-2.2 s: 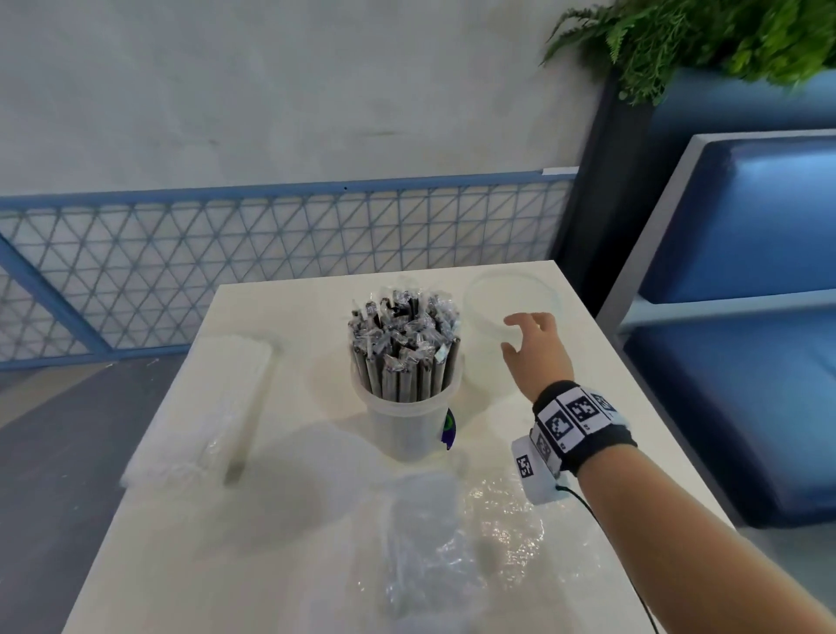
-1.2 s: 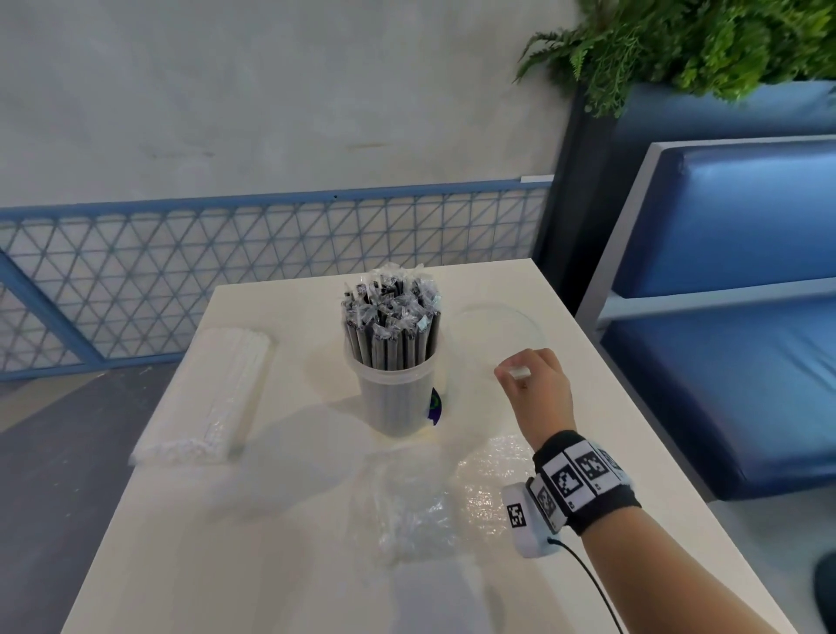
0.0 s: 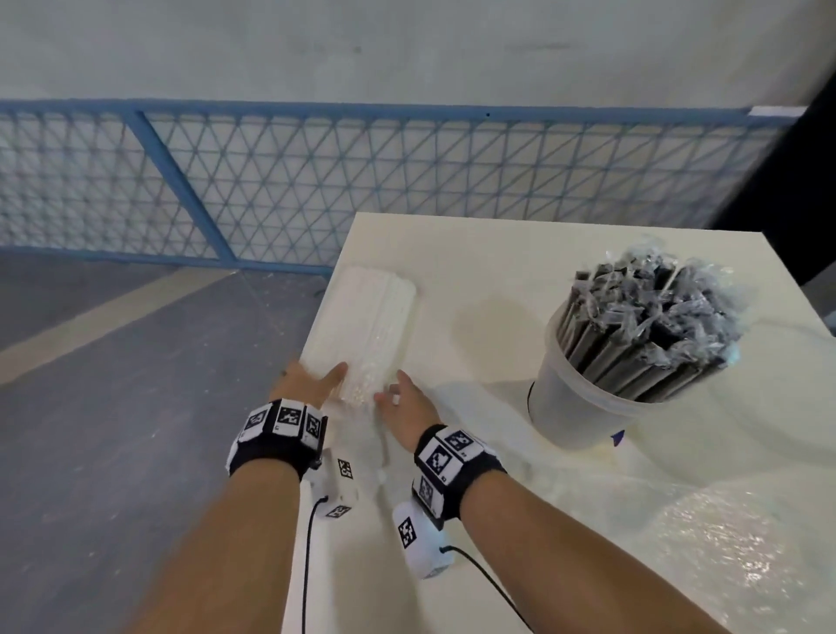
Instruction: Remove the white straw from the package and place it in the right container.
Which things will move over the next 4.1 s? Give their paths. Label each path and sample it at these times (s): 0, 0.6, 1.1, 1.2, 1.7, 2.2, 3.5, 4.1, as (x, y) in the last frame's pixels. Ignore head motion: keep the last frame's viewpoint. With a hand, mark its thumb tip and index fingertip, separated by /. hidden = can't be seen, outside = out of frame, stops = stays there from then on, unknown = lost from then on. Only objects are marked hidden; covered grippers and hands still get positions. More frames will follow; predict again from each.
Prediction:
clear plastic package of white straws: (361, 333) (370, 359) (490, 461) (513, 471) (639, 620) (758, 531) (712, 533) (690, 500)
left hand: (344, 367)/(301, 366) (363, 434)/(326, 418) (435, 599)/(423, 507) outside/(437, 496) outside/(616, 506) (808, 573)/(733, 461) (691, 530)/(646, 449) (677, 522)/(644, 439)
right hand: (375, 391)/(396, 370) (365, 406)/(419, 373) (466, 477)/(474, 430) (490, 490)/(490, 454) (703, 546)/(726, 584) outside (834, 496)/(803, 456) (813, 407)/(746, 392)

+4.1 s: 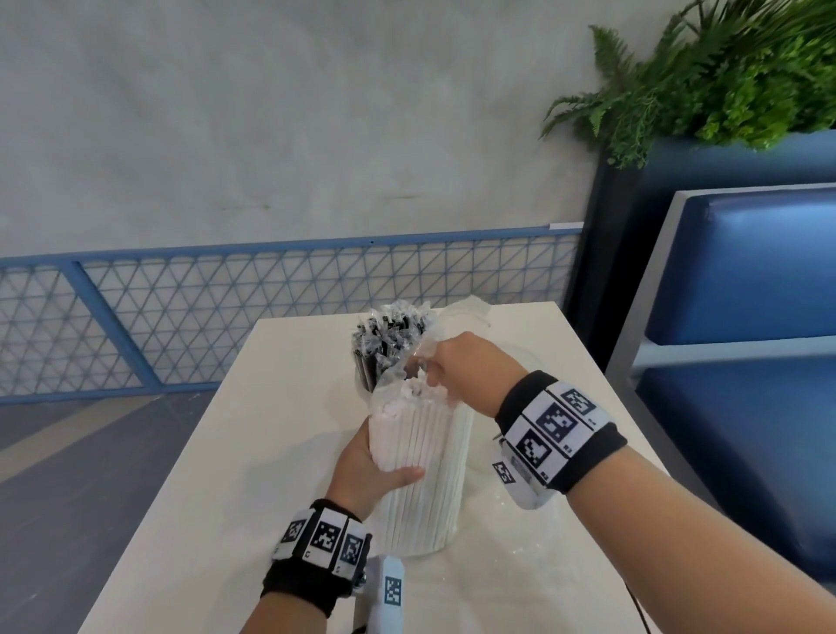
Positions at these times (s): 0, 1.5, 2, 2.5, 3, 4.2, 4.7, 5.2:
bunch of white straws: hidden (418, 417) (426, 384) (435, 349) (456, 321) (631, 258) (508, 357) (523, 385)
left hand: (424, 473)/(401, 422) (424, 479)/(411, 441) (420, 464)/(401, 422) (418, 466)/(402, 433) (414, 463)/(404, 449) (411, 452)/(402, 434) stops
right hand: (437, 367)/(420, 369) (405, 402)/(406, 373) (399, 380)/(431, 330) (417, 311)/(435, 292) (417, 324)/(429, 319) (588, 252)/(622, 253) (493, 327)/(512, 319) (433, 368)/(472, 337)

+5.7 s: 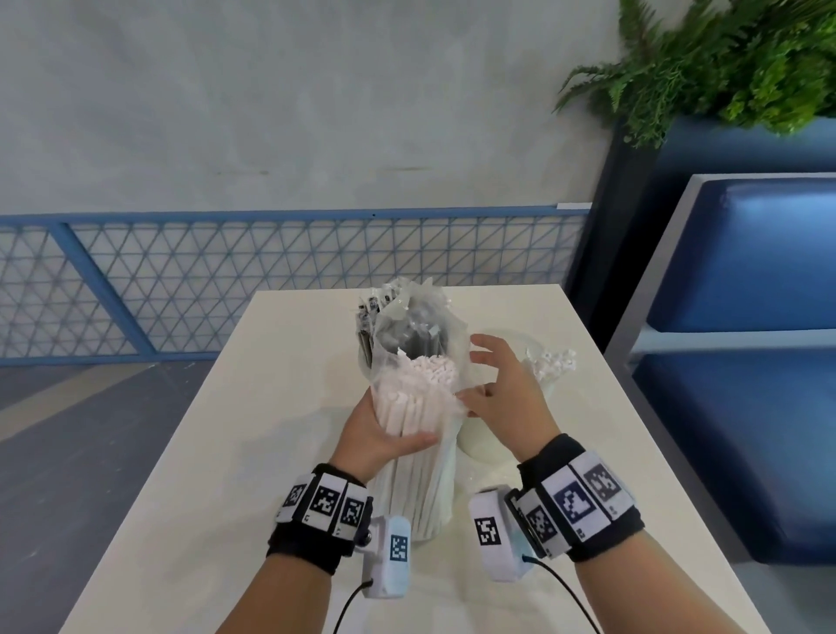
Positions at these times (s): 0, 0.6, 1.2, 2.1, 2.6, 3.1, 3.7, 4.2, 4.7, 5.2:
bunch of white straws: hidden hidden hidden hidden hidden hidden (441, 401) (461, 369) (504, 346) (536, 347)
left hand: (437, 440)/(412, 391) (434, 448)/(410, 387) (430, 451)/(406, 387) (416, 440)/(391, 399) (421, 437)/(397, 385) (420, 444)/(401, 385) (432, 444)/(405, 379) (431, 439)/(404, 374) stops
right hand: (459, 391)/(467, 334) (428, 424)/(431, 357) (439, 429)/(463, 413) (459, 417)/(458, 408) (459, 366)/(448, 357) (424, 407)/(432, 357) (409, 411)/(431, 385) (455, 317)/(464, 328) (478, 307)/(478, 317) (479, 344)/(485, 342)

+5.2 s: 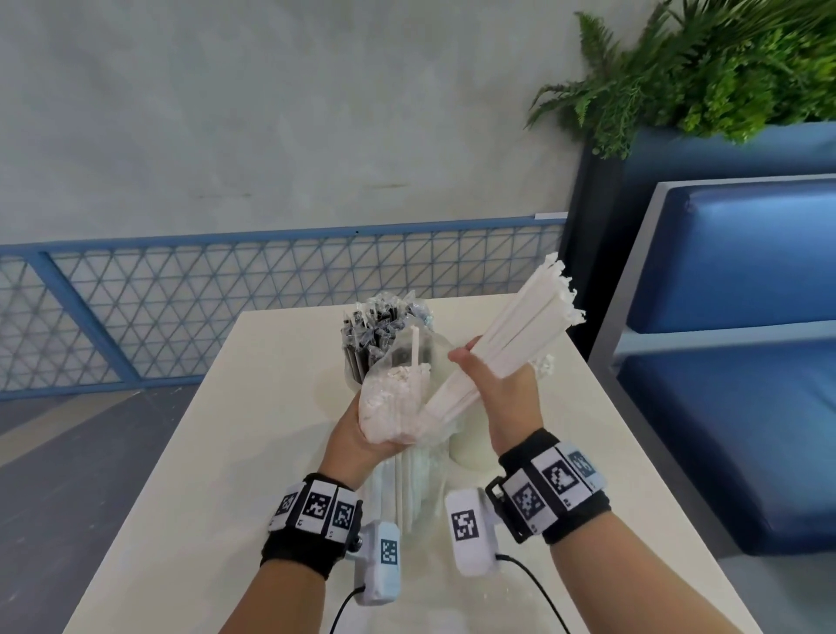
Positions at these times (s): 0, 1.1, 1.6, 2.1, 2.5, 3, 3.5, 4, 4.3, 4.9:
bunch of white straws: (496, 350) (496, 360) (488, 361) (450, 339) stops
bunch of white straws: hidden hidden hidden hidden hidden (425, 406) (451, 382) (451, 380) (475, 363) (531, 345)
left hand: (417, 445)/(392, 387) (396, 440)/(372, 396) (400, 444)/(376, 397) (401, 439)/(374, 395) (399, 448)/(375, 397) (407, 452)/(386, 400) (410, 453)/(391, 406) (412, 453)/(392, 403) (415, 451)/(394, 401) (412, 444)/(391, 398)
right hand: (456, 352)/(462, 350) (490, 315)/(508, 299) (477, 360)/(488, 334) (433, 357)/(428, 351) (390, 421)/(393, 366) (389, 419)/(406, 381) (433, 355)/(443, 345) (414, 405)/(421, 378) (448, 354)/(450, 350) (528, 310)/(531, 310)

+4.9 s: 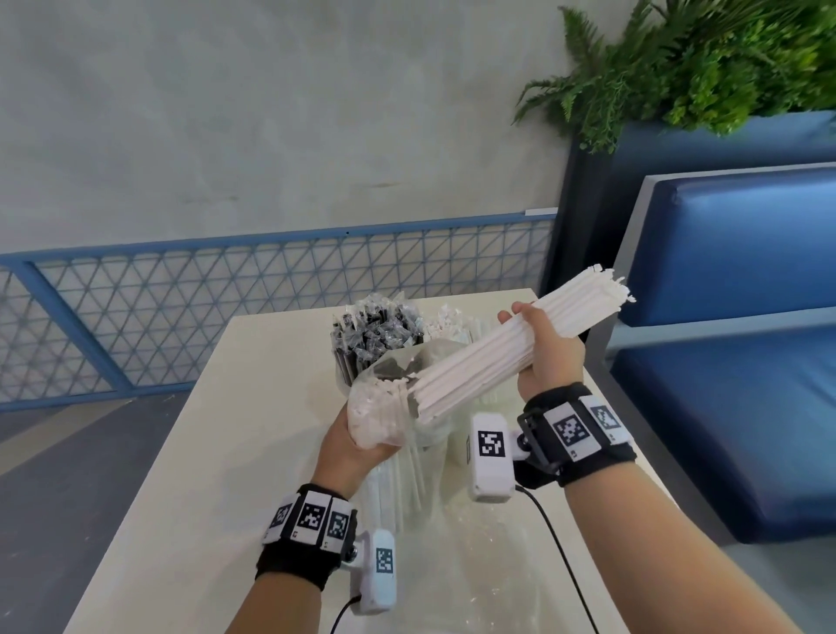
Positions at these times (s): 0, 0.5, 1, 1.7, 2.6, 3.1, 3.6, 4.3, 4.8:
bunch of white straws: (520, 342) (555, 278) (484, 349) (453, 345) (476, 356) (466, 349) stops
bunch of white straws: hidden hidden hidden hidden hidden hidden (397, 413) (417, 417) (425, 384)
left hand: (404, 446)/(382, 400) (401, 438)/(382, 396) (403, 437)/(376, 398) (401, 435)/(376, 398) (399, 435)/(376, 399) (400, 435)/(373, 400) (397, 451)/(378, 409) (402, 459)/(396, 436) (408, 445)/(396, 418)
right hand: (515, 308)/(518, 308) (529, 258)/(555, 248) (484, 316)/(476, 299) (432, 350)/(445, 307) (459, 335)/(467, 309) (412, 398)/(410, 371) (387, 424)/(396, 368) (388, 413)/(401, 400) (396, 363)/(427, 332)

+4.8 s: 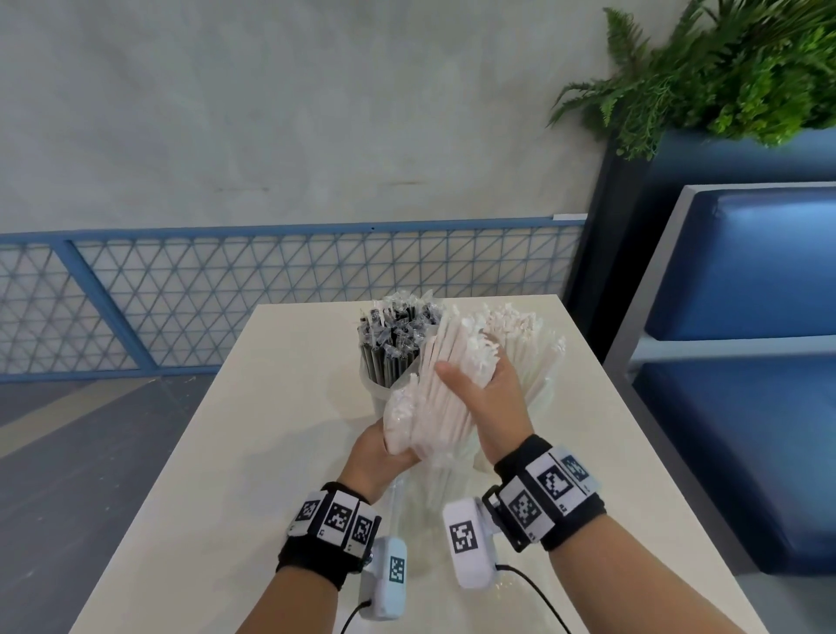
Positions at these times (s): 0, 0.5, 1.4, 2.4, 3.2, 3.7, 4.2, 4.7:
clear plastic package of white straws: (421, 447) (418, 445) (415, 439) (418, 421) (420, 422) (421, 432) (420, 436) (422, 420)
bunch of white straws: (453, 386) (475, 364) (525, 339) (518, 317) (511, 351) stops
bunch of white straws: hidden hidden hidden (378, 419) (384, 423) (397, 419) (422, 410) (449, 368)
left hand: (430, 445)/(419, 417) (428, 450)/(417, 431) (421, 454)/(410, 434) (409, 425)/(400, 411) (415, 430)/(408, 414) (435, 464)/(425, 422) (447, 459)/(437, 429) (451, 448)/(441, 419)
right hand: (427, 363)/(457, 334) (461, 333)/(466, 324) (500, 319)/(506, 319) (492, 311)/(516, 289) (449, 366)/(436, 367) (383, 440)/(396, 392) (416, 415)/(410, 418) (432, 354)/(424, 374)

